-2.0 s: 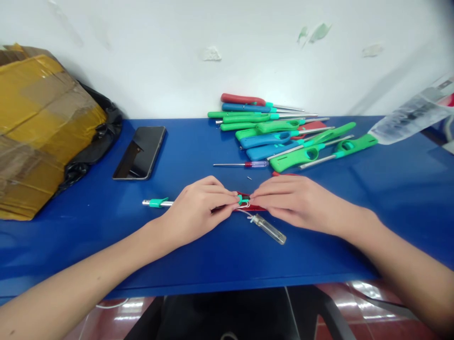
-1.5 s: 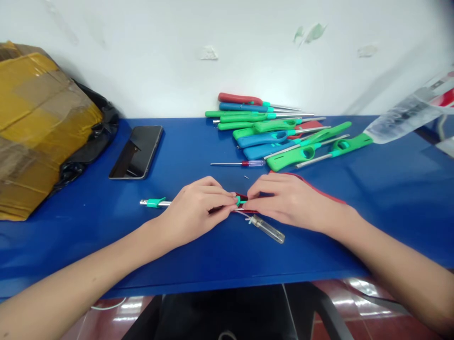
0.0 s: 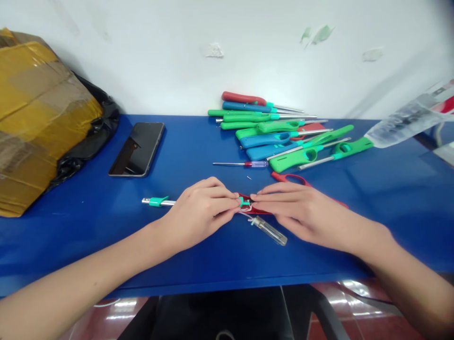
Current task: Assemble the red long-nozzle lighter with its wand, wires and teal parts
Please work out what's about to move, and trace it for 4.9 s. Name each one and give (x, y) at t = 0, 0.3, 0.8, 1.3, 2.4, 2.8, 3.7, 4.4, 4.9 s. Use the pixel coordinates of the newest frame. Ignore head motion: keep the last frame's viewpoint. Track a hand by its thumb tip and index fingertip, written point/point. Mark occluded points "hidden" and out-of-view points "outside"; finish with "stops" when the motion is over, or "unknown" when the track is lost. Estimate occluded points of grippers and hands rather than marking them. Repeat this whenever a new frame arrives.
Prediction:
right hand: (273, 211)/(249, 208) (263, 203)/(251, 203) (263, 200)/(255, 203) (263, 200)/(258, 200) (267, 198)/(264, 200) (266, 197)/(263, 201) (262, 201)/(257, 204) (261, 212)/(249, 206) (262, 206)/(254, 206)

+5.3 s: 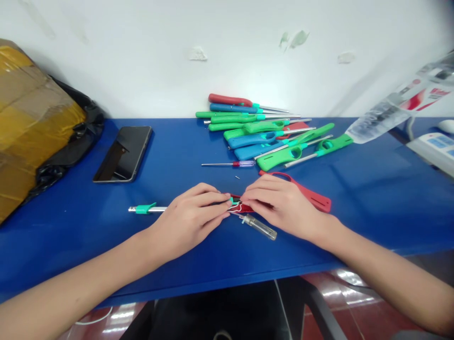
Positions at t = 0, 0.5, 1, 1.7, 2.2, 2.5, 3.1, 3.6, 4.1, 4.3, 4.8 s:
left hand: (227, 215)/(236, 207) (225, 215)/(234, 210) (225, 214)/(235, 210) (229, 221)/(237, 211) (234, 236)/(239, 208) (236, 246)/(245, 212) (235, 245)/(246, 215) (239, 249)/(246, 219) (239, 247)/(240, 215) (237, 242)/(240, 209) (229, 225)/(238, 211)
right hand: (247, 202)/(242, 203) (249, 202)/(242, 202) (246, 200)/(244, 202) (248, 201)/(243, 206) (249, 201)/(243, 206) (248, 202)/(244, 208) (252, 205)/(238, 209) (250, 210)/(243, 212) (259, 216)/(246, 219) (262, 224)/(242, 217) (260, 233)/(243, 214)

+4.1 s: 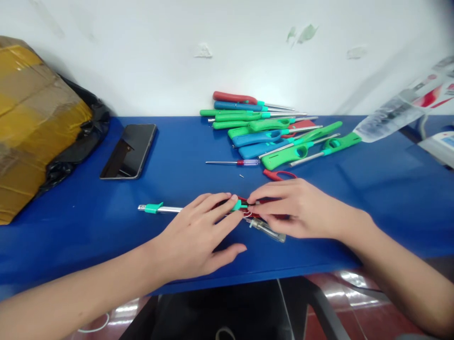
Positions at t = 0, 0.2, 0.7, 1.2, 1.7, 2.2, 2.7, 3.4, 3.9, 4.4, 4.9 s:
red lighter body with metal wand: (240, 206) (241, 206) (241, 206) (240, 204) (242, 204) (240, 203) (239, 203) (238, 203) (229, 191) stops
left hand: (243, 245)/(245, 213) (242, 239)/(245, 207) (233, 222)/(242, 209) (227, 215)/(240, 204) (226, 213)/(239, 204) (227, 212)/(240, 205) (231, 212)/(238, 206) (230, 213)/(239, 207) (223, 202)/(231, 195) (220, 199)/(229, 190) (218, 201)/(229, 192)
right hand: (264, 214)/(250, 217) (267, 223)/(246, 215) (264, 232)/(247, 212) (259, 224)/(244, 208) (267, 207)/(247, 191) (260, 198)/(253, 200) (258, 201)/(252, 203) (255, 198)/(248, 200) (242, 186)/(237, 191) (243, 186)/(235, 188) (246, 197)/(233, 190)

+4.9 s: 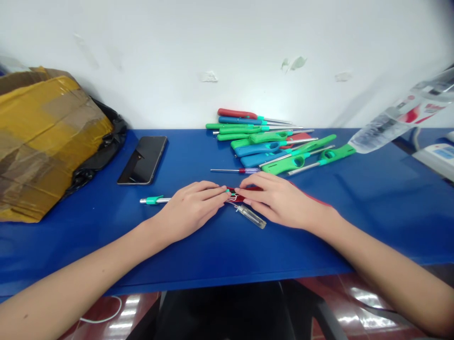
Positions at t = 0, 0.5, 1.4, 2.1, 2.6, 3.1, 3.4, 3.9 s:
clear lighter fuel tank: (251, 216) (251, 216) (251, 216) (251, 216) (249, 210) (254, 208) (253, 208) (257, 203)
right hand: (247, 201)/(235, 195) (244, 190)/(236, 193) (242, 191)/(237, 197) (246, 209)/(232, 201) (237, 213)/(232, 202) (245, 210)/(241, 204) (246, 211)/(244, 206) (249, 204)/(244, 204)

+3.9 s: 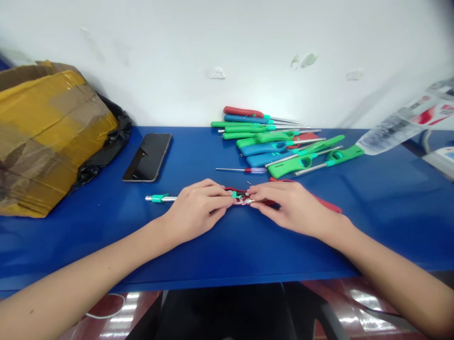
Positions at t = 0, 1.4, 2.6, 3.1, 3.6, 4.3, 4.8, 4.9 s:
left hand: (229, 203)/(237, 203) (227, 206)/(239, 205) (228, 211)/(240, 200) (227, 211)/(239, 203) (230, 213)/(238, 202) stops
right hand: (256, 204)/(250, 204) (255, 204)/(243, 199) (258, 204)/(241, 199) (251, 207)/(242, 201) (247, 202)/(241, 200) (247, 201)/(241, 184) (258, 193)/(242, 185) (258, 193)/(243, 185)

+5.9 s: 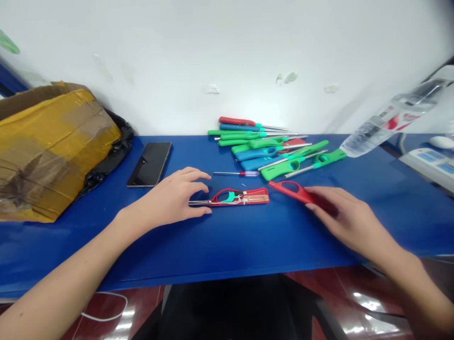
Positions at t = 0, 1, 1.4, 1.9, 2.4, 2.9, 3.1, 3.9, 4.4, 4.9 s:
red lighter casing cover: (302, 195) (238, 196) (238, 197) (238, 197) (238, 197) (237, 198) (238, 198) (236, 197) stops
left hand: (210, 210)/(208, 195) (207, 207)/(214, 200) (208, 204)/(214, 203) (227, 207)/(233, 192) (230, 203)/(234, 191) (233, 203)/(236, 192) (234, 205)/(237, 191) (231, 203)/(236, 192) (229, 203)/(236, 191) (218, 202)/(234, 193)
right hand: (309, 205)/(303, 191) (246, 203)/(235, 193) (246, 203)/(235, 193) (246, 203)/(236, 195) (248, 204)/(235, 194) (248, 204)/(234, 196) (248, 205)/(235, 195) (246, 202)/(233, 194) (246, 204)/(232, 195) (245, 206)/(235, 197)

